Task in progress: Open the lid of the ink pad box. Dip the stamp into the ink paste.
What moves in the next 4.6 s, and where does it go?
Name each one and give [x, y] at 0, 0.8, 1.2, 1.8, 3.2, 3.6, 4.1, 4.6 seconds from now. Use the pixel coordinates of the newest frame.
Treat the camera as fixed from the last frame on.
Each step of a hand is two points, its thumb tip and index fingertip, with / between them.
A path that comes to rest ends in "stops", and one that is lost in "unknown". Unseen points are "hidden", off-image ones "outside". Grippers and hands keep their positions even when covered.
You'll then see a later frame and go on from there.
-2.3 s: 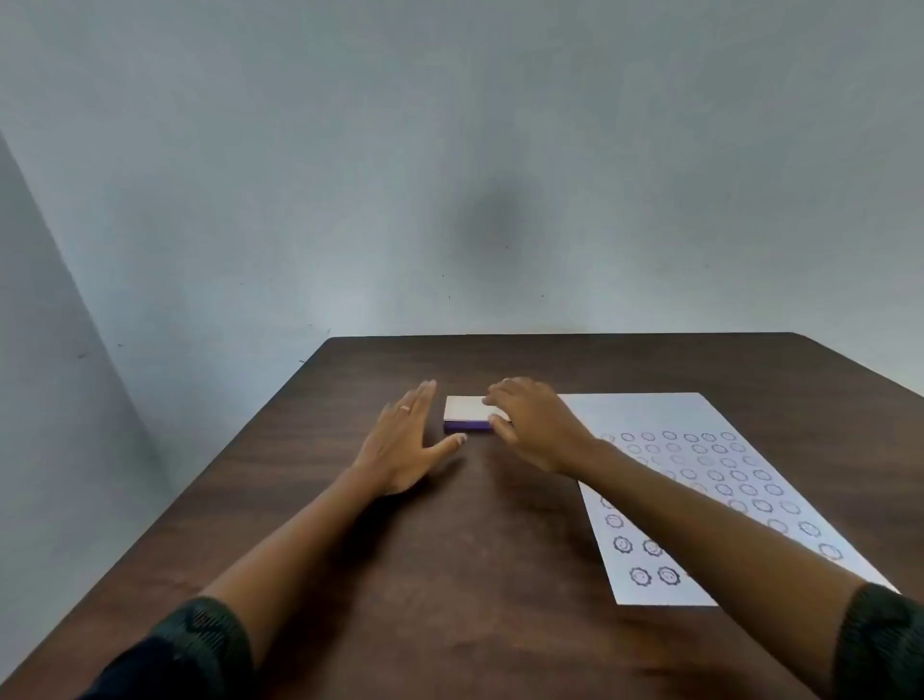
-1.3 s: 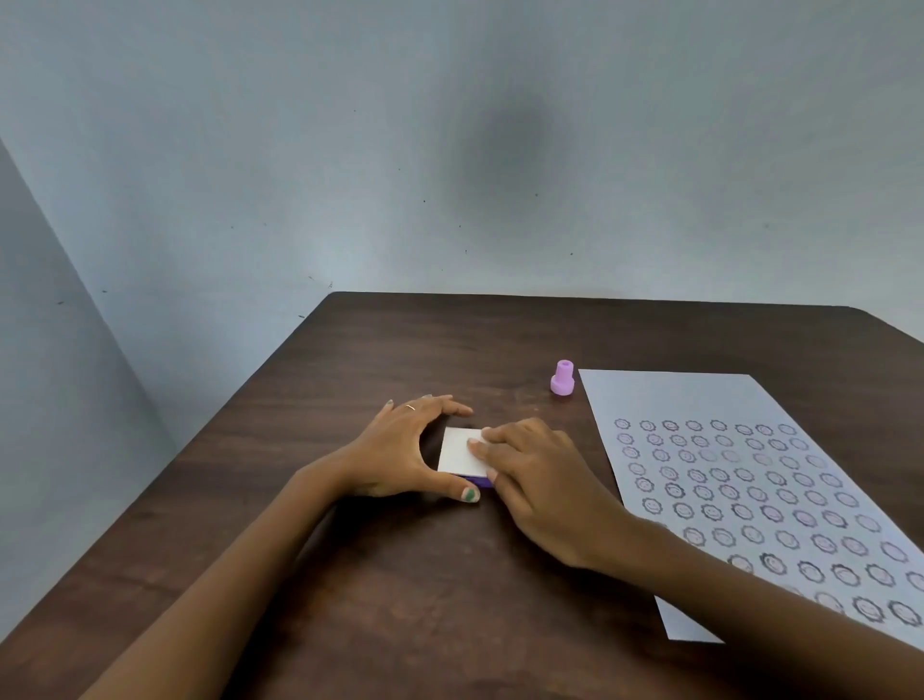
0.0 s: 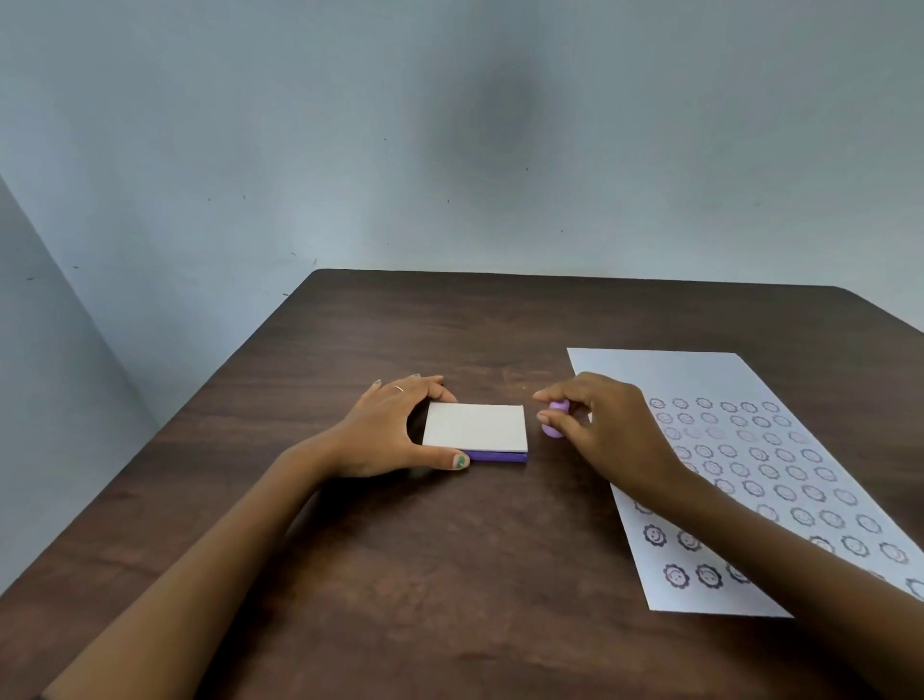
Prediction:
white paper with smiley prints: [722, 465] [704, 485] [734, 563] [712, 531] stops
left hand: [464, 458]/[458, 406] [461, 462]/[456, 408] [471, 459]/[463, 407] [469, 463]/[464, 405] [462, 460]/[452, 361] [458, 458]/[448, 375] [454, 461]/[446, 405] [458, 459]/[450, 401]
right hand: [542, 410]/[539, 390] [633, 423]/[628, 377] [647, 475]/[636, 412] [592, 407]/[573, 396] [478, 351]/[472, 359] [483, 359]/[477, 364] [491, 351]/[489, 359] [532, 418]/[527, 395]

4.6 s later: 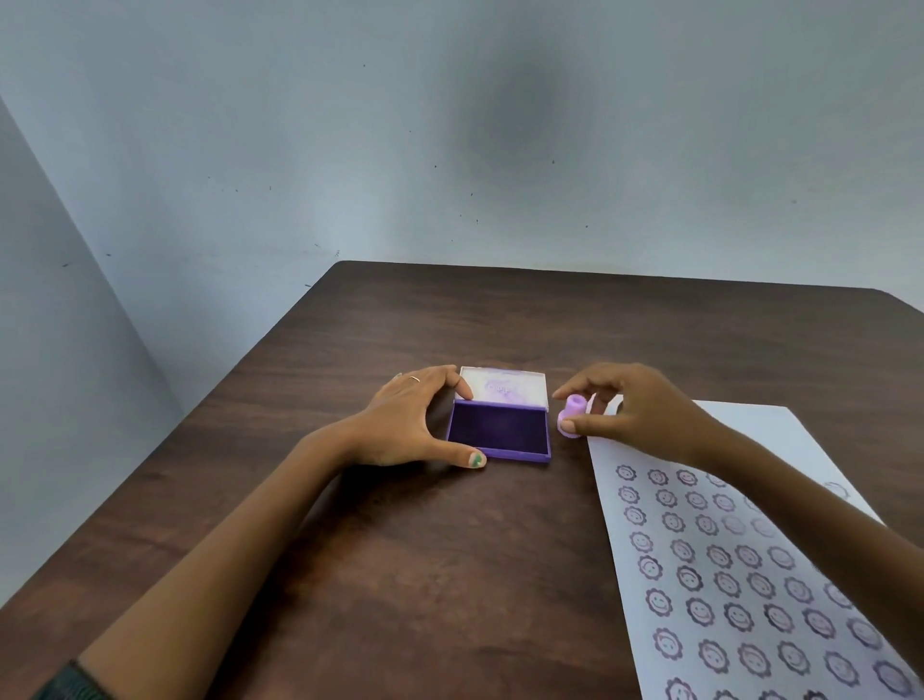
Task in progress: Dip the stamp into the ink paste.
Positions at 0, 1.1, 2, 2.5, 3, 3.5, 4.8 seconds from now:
purple ink pad box with white lid: [500, 420] [538, 428] [538, 428] [538, 428] [501, 432] [488, 442] [485, 443]
small pink stamp: [573, 414] [606, 368] [616, 356] [601, 373] [486, 408] [468, 425] [467, 423]
stamp cap with yellow smiley: hidden [593, 367] [567, 423] stops
left hand: [483, 459]/[474, 399] [609, 374]/[601, 349] [579, 383]/[569, 351] [465, 454]/[470, 385] [459, 452]/[463, 380] [461, 455]/[468, 391] [464, 452]/[472, 390]
right hand: [558, 420]/[553, 395] [620, 367]/[606, 353] [643, 354]/[626, 336] [624, 369]/[603, 342] [484, 409]/[479, 382] [465, 421]/[451, 397] [470, 418]/[456, 400]

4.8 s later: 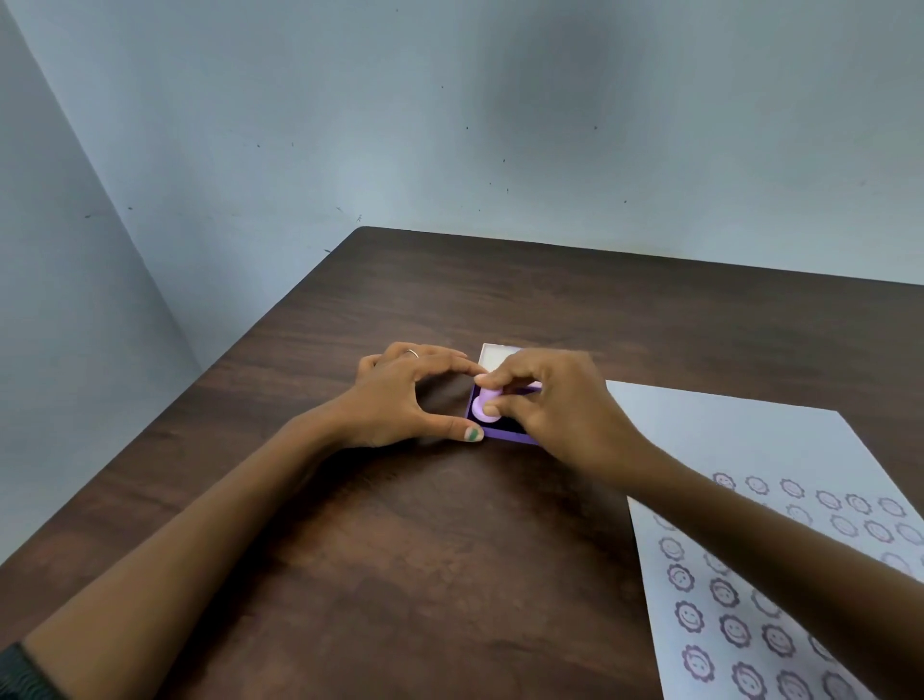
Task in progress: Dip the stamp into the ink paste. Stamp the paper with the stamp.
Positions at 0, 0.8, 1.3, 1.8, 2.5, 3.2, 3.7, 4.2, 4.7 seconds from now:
purple ink pad box with white lid: [508, 426] [498, 430] [501, 426] [510, 424] [506, 424] [526, 402] [555, 405] stops
small pink stamp: [488, 403] [483, 408] [488, 402] [488, 400] [485, 400] [529, 352] [754, 364] outside outside
left hand: [485, 434]/[497, 369] [487, 434]/[495, 372] [487, 431]/[496, 369] [486, 430]/[494, 369] [485, 429]/[488, 364] [485, 429]/[494, 365] [457, 348]/[476, 337] [669, 383]/[676, 381] [852, 535]/[796, 429]
right hand: [493, 398]/[479, 378] [489, 416]/[476, 405] [485, 396]/[476, 379] [485, 398]/[482, 386] [480, 396]/[476, 381] [531, 365]/[532, 332] [787, 376]/[742, 343] outside outside

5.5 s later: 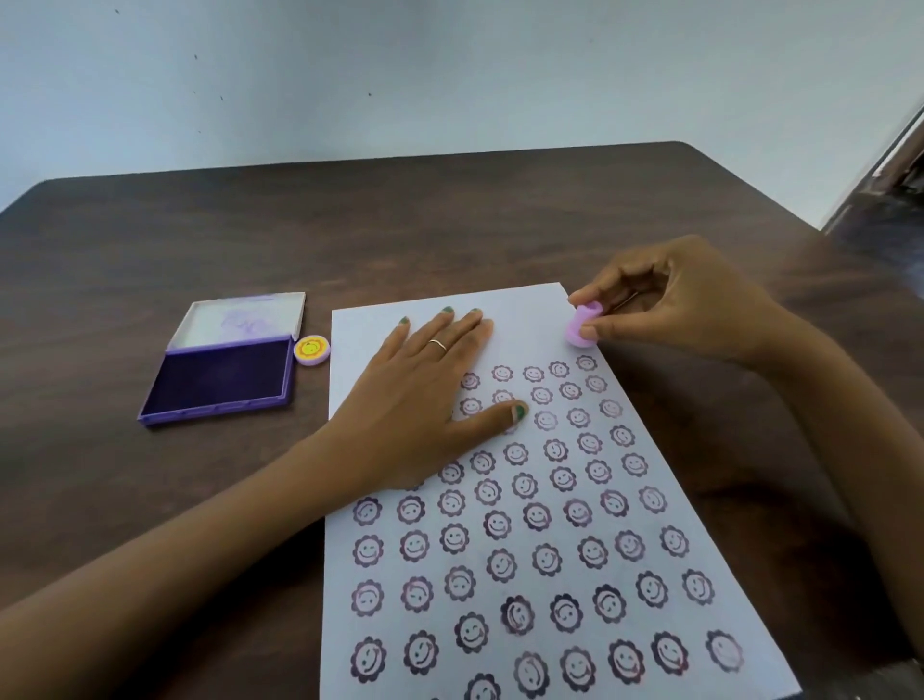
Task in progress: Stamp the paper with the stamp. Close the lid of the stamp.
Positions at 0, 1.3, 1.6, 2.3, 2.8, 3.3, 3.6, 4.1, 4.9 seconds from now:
small pink stamp: [583, 323] [579, 330] [580, 331] [582, 332] [580, 332] [576, 331] [603, 266] [647, 228] [635, 239]
left hand: [520, 406]/[491, 309] [515, 402]/[488, 307] [517, 403]/[490, 308] [519, 405]/[491, 310] [517, 404]/[490, 309] [512, 404]/[486, 307] [513, 401]/[487, 306] [513, 403]/[489, 308] [413, 324]/[412, 285]
right hand: [580, 336]/[571, 304] [575, 349]/[566, 314] [572, 349]/[569, 320] [574, 352]/[572, 323] [573, 349]/[574, 322] [571, 351]/[570, 324] [599, 277]/[602, 242] [659, 218]/[666, 208] [646, 230]/[652, 215]

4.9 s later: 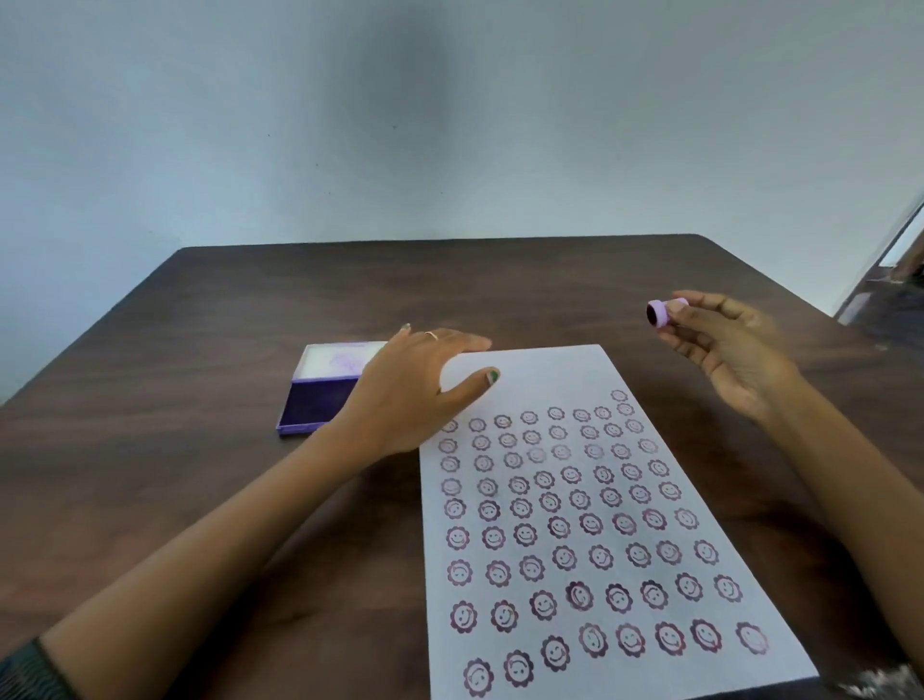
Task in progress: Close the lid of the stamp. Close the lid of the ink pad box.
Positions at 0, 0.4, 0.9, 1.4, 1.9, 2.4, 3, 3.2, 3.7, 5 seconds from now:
small pink stamp: [664, 312] [546, 299] [493, 311] [481, 320] [468, 330] [466, 337] [459, 342] [458, 345] [446, 386] [442, 392]
stamp cap with yellow smiley: [402, 383] [402, 383] [398, 383] [434, 333] [444, 337] [450, 338] [444, 341] [444, 345] hidden hidden
left hand: [497, 366]/[490, 339] [429, 372]/[431, 351] [413, 374]/[414, 358] [441, 335]/[441, 330] [441, 342]/[440, 318] [444, 342]/[439, 315] [443, 348]/[439, 320] [452, 362]/[437, 323] [352, 413]/[339, 333] [329, 446]/[291, 342]
right hand: [673, 305]/[676, 294] [559, 293]/[552, 280] [509, 307]/[497, 300] [499, 320]/[486, 307] [483, 334]/[474, 314] [475, 344]/[467, 323] [458, 339]/[461, 330] [462, 340]/[468, 343] [442, 378]/[460, 391] [372, 333]/[377, 334]

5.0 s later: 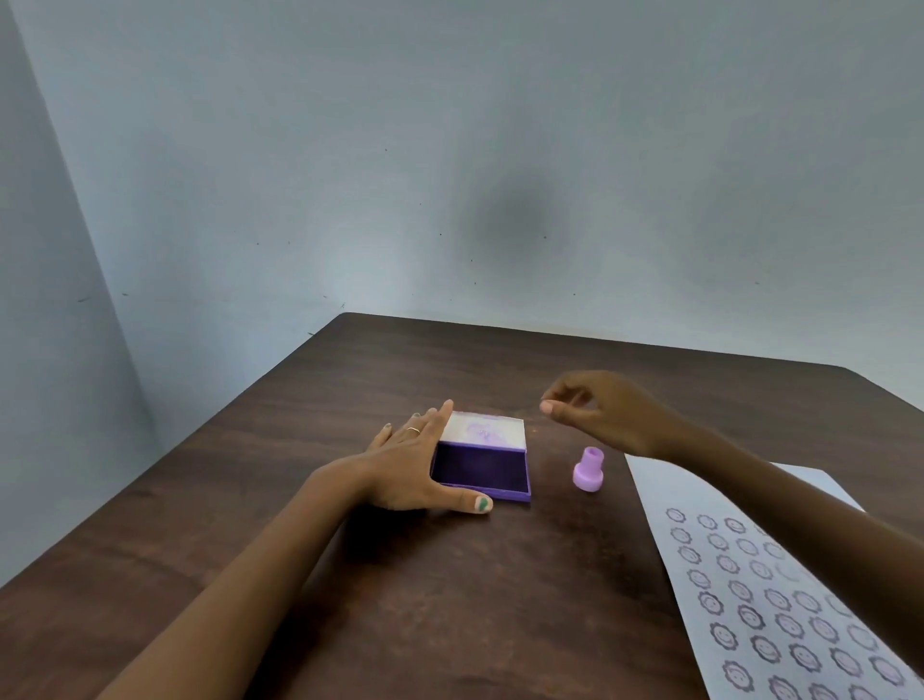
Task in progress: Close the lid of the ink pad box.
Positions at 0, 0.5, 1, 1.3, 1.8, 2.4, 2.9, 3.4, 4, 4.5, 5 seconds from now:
purple ink pad box with white lid: [482, 459] [488, 465] [495, 462] [491, 473] [482, 476] [484, 476] [514, 481] [492, 440] stops
left hand: [486, 504]/[451, 400] [489, 498]/[460, 401] [495, 501]/[453, 399] [492, 499]/[470, 441] [478, 502]/[469, 446] [481, 498]/[475, 443] [512, 498]/[531, 433] [557, 506]/[543, 435] [560, 449]/[546, 390] [555, 442]/[535, 390] [556, 471]/[542, 400]
right hand: [539, 403]/[539, 406] [505, 417]/[497, 416] [516, 397]/[507, 402] [506, 439]/[492, 441] [506, 492]/[489, 477] [506, 496]/[484, 458] [538, 476]/[529, 463] [653, 520]/[663, 465] [622, 448]/[625, 405] [603, 455]/[623, 416] [632, 468]/[640, 407]

